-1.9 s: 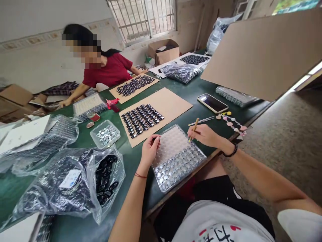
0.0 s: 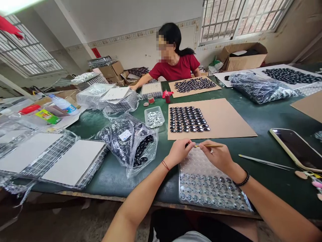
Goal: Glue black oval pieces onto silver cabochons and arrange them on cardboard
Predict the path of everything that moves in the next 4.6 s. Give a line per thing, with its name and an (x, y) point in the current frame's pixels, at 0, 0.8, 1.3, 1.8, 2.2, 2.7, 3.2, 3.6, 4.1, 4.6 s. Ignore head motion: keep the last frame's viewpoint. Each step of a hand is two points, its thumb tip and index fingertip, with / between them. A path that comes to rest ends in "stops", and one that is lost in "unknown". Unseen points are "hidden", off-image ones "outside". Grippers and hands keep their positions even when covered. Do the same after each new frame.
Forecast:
wooden pick-up pencil: (209, 146) (219, 139) (223, 136) (220, 140) (211, 145) (210, 145) (208, 146) (211, 136) (203, 133) (205, 133)
black oval piece: (187, 145) (187, 144) (188, 145) (189, 146) (192, 145) stops
silver cabochon: (195, 146) (200, 142) (201, 139) (199, 140) (197, 144) (196, 145) (195, 145) (197, 145) hidden hidden
left hand: (195, 144)/(194, 149) (198, 142)/(199, 141) (184, 131)/(186, 132) (200, 146)/(198, 147) (200, 149)/(199, 145) (200, 149)/(200, 145) (199, 148)/(199, 145) (200, 148)/(200, 145) (200, 146)/(199, 142) (198, 145)/(199, 144)
right hand: (201, 146)/(200, 148) (209, 138)/(207, 143) (214, 135)/(211, 139) (211, 138)/(208, 142) (203, 144)/(200, 146) (202, 145)/(199, 147) (201, 146)/(198, 148) (205, 134)/(204, 142) (199, 144)/(197, 141) (199, 143)/(197, 139)

